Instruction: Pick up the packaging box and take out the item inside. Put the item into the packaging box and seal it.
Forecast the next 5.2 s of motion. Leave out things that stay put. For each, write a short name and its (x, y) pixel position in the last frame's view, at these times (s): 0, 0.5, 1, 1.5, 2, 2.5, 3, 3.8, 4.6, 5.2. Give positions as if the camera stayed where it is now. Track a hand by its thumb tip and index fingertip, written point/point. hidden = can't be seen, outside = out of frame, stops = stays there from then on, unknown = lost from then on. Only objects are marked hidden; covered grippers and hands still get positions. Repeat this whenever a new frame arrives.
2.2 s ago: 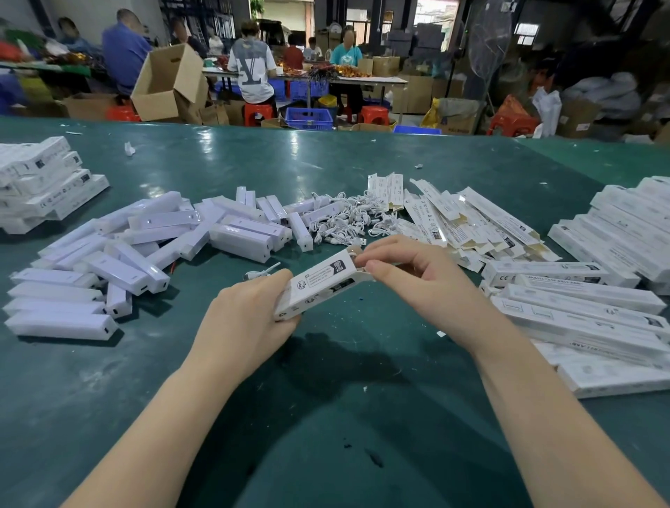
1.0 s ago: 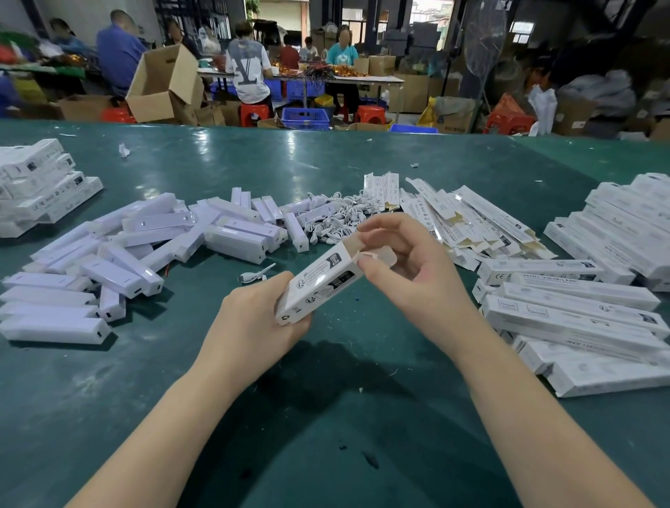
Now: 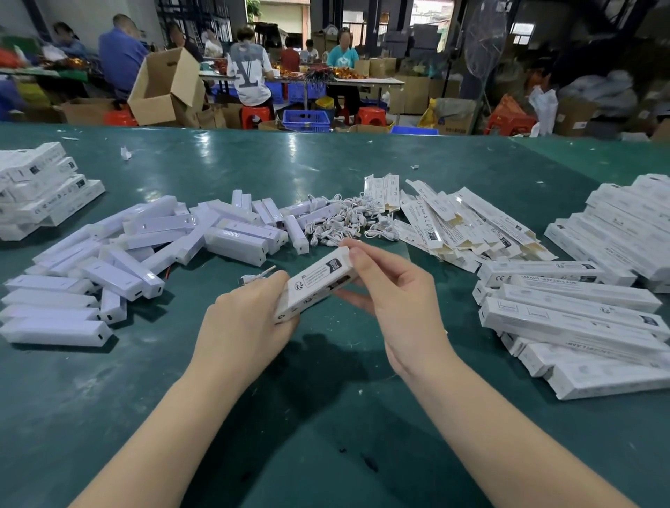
white printed packaging box: (312, 285) (311, 286) (315, 271) (340, 261) (545, 328) (575, 345) (604, 334) stops
white printed packaging box: hidden hidden hidden hidden hidden hidden hidden (421, 217) (344, 300) (334, 297)
white printed packaging box: (540, 272) (540, 272) (540, 272) (540, 272) (540, 272) (540, 272) (540, 272) (540, 272) (519, 265) (554, 273)
left hand: (289, 309)/(274, 306) (289, 311)/(271, 305) (304, 304)/(286, 281) (313, 292)/(309, 260) (350, 321)/(355, 298) (494, 344)/(458, 256) (588, 335)/(518, 278) (373, 296)/(393, 295) (354, 273)/(346, 274) (343, 266)/(331, 263)
right hand: (352, 254)/(339, 244) (352, 256)/(341, 246) (326, 269)/(340, 219) (360, 256)/(395, 206) (568, 354)/(542, 332) (634, 289)/(646, 282) (600, 256)/(614, 243) (439, 243)/(428, 237) (524, 266)/(493, 259) (546, 267)/(518, 268)

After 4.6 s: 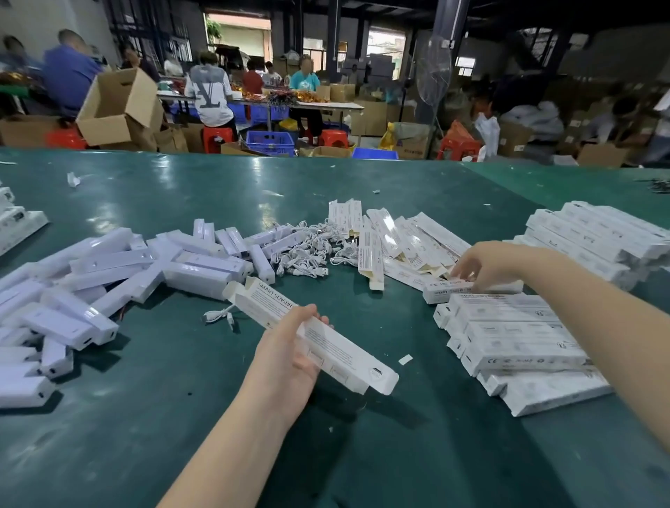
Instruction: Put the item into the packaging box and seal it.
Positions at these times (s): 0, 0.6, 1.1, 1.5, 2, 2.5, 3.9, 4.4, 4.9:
white printed packaging box: (311, 335) (302, 332) (290, 335) (266, 321) (268, 327) (256, 324) (272, 331) (179, 287) (150, 287)
white printed packaging box: (473, 288) (504, 295) (498, 296) stops
left hand: (320, 308)/(313, 308) (309, 302)/(297, 298) (288, 304)/(287, 299) (278, 286)/(276, 299) (261, 294)/(263, 304) (257, 294)/(258, 297) (287, 292)/(286, 306) (200, 291)/(189, 290) (167, 292)/(152, 295)
right hand: (478, 289)/(451, 282) (496, 290)/(473, 291) (323, 321)/(329, 334) (328, 338)/(292, 305) (293, 347)/(290, 312) (305, 336)/(305, 339) (273, 383)/(291, 316) (291, 362)/(281, 345) (204, 290)/(195, 258)

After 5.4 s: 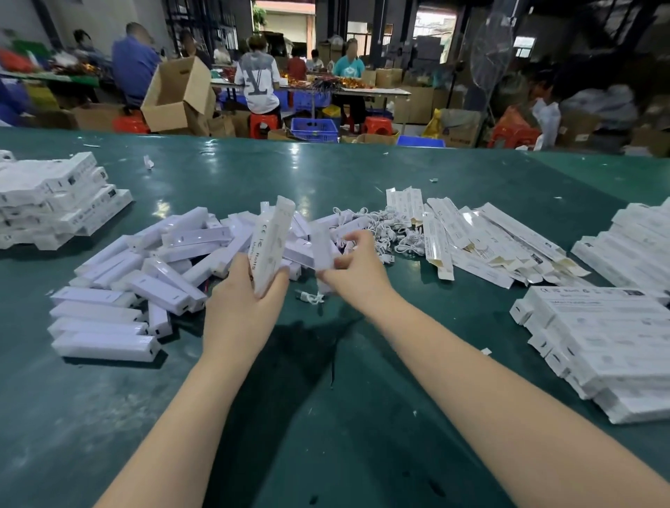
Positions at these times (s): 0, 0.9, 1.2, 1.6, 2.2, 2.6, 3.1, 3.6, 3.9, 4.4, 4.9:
white printed packaging box: (266, 257) (328, 314) (318, 307) (323, 314) (331, 314) (321, 303) (311, 302) (316, 306) (318, 308) (307, 304) (313, 292)
white printed packaging box: (438, 242) (438, 242) (438, 242) (438, 242) (438, 242) (438, 242) (438, 242) (438, 242) (442, 260) (459, 285) (467, 288)
white LED light bar: (321, 255) (462, 275) (447, 287) (425, 299) hidden hidden hidden hidden hidden hidden hidden
bunch of white cables: (389, 236) (389, 236) (389, 236) (389, 236) (389, 236) (389, 236) (371, 239) (375, 243) (380, 260) (384, 316) (387, 317)
flat white box blank: (482, 269) (482, 269) (482, 269) (482, 269) (482, 269) (482, 269) (482, 269) (482, 269) (486, 275) (499, 287) (499, 287)
left hand: (281, 270)/(260, 284) (333, 322)/(325, 314) (324, 318)/(322, 302) (341, 322)/(339, 307) (348, 321)/(342, 308) (326, 316)/(326, 303) (313, 310)/(311, 298) (313, 328)/(312, 310) (316, 320)/(314, 310) (308, 303)/(302, 305) (311, 297)/(298, 311)
right hand: (320, 267)/(339, 237) (457, 277)/(494, 255) (434, 295)/(476, 268) (416, 311)/(433, 282) (393, 334)/(383, 309) (395, 269)/(384, 275) (341, 255)/(361, 217) (345, 242)/(365, 219) (347, 266)/(365, 252) (362, 312)/(363, 297) (379, 297)/(373, 281)

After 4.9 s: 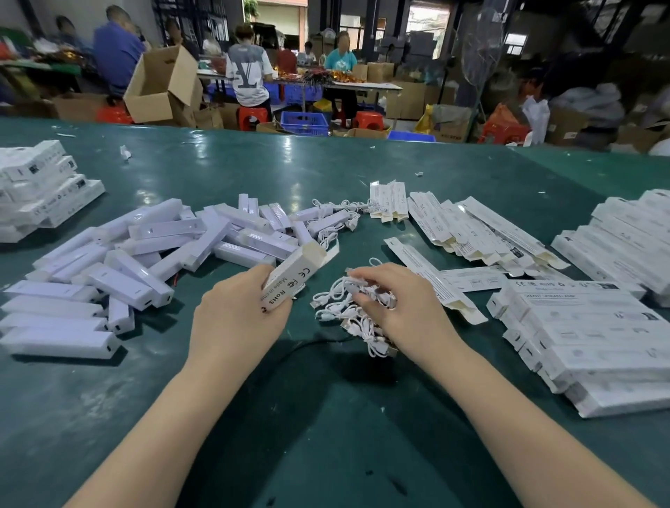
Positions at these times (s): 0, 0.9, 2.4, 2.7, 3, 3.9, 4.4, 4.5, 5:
white printed packaging box: (281, 285) (277, 299) (288, 302) (279, 298) (286, 303) (292, 296) (299, 307) stops
bunch of white cables: (358, 311) (398, 310) stops
coiled white cable: (372, 293) (326, 295) (351, 287) hidden hidden hidden hidden hidden hidden
left hand: (280, 291)/(264, 305) (322, 285)/(325, 287) (285, 322)/(285, 308) (287, 308)/(277, 294) (294, 310)/(286, 304) (300, 303)/(277, 295) (303, 326)/(290, 305) (303, 326)/(290, 305) (294, 323)/(286, 310)
right hand: (351, 290)/(346, 275) (326, 310)/(325, 274) (348, 286)/(353, 287) (346, 292)/(326, 279) (343, 299)/(330, 291) (309, 311)/(318, 255) (343, 279)/(337, 265) stops

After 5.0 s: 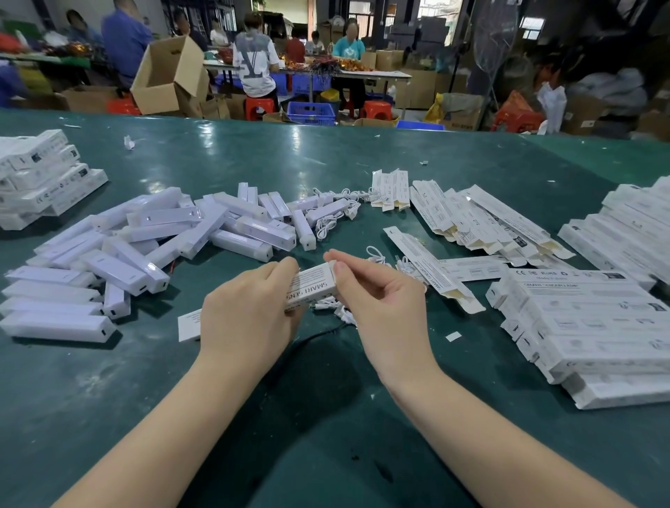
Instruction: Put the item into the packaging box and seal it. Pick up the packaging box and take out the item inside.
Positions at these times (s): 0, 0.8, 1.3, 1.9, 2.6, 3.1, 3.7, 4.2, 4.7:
white printed packaging box: (283, 295) (336, 265) (531, 343) outside (664, 378) stops
white printed packaging box: (432, 269) (432, 269) (432, 269) (432, 269) (435, 262) (407, 232) (282, 280) (254, 273) (247, 282)
left hand: (285, 310)/(276, 296) (328, 290)/(292, 289) (370, 331)/(374, 266) (363, 321)/(375, 288) (335, 311)/(342, 315) (340, 295)/(341, 294) (265, 240)/(267, 253) (281, 242)/(291, 243) (241, 222)/(260, 261)
right hand: (336, 267)/(327, 254) (358, 259)/(353, 209) (508, 367)/(483, 302) outside/(638, 353) (467, 284)/(453, 255) (417, 251)/(405, 245) (312, 328)/(313, 282) (328, 280)/(300, 323) (301, 337)/(316, 318)

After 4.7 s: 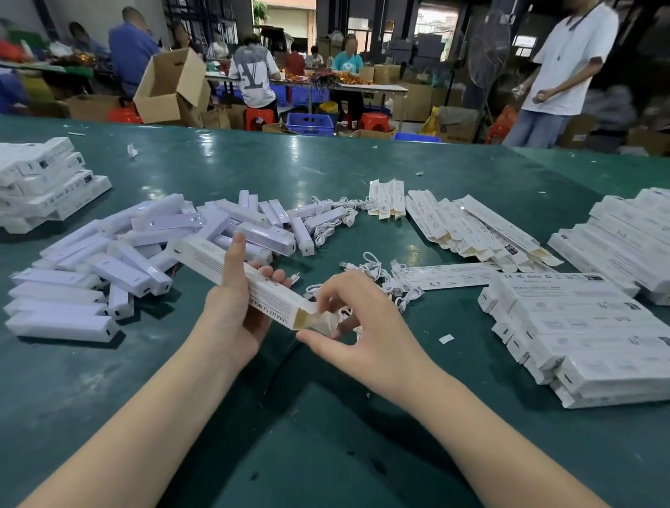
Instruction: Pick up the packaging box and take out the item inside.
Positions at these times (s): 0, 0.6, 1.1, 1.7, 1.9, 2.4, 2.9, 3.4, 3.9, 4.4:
white printed packaging box: (249, 283) (247, 283) (262, 285) (291, 289) (291, 272) (266, 259) (251, 256) (236, 237) (288, 281) (280, 281)
white LED light bar: (266, 237) (266, 237) (266, 237) (266, 237) (266, 237) (266, 237) (266, 237) (288, 214) (389, 252) (375, 267)
left hand: (244, 227)/(261, 265) (239, 229)/(263, 268) (254, 238)/(283, 268) (324, 269)/(323, 287) (315, 269)/(309, 289) (254, 278)/(233, 289) (236, 282)/(222, 287) (243, 239)/(225, 270) (309, 301)/(272, 282) (297, 297)/(268, 288)
right hand: (300, 337)/(315, 318) (299, 325)/(300, 329) (290, 335)/(308, 295) (272, 380)/(292, 274) (285, 359)/(299, 283) (341, 304)/(332, 292) (285, 261)/(280, 239) (305, 249)/(323, 228) (387, 247)/(375, 240) (366, 288)/(371, 261)

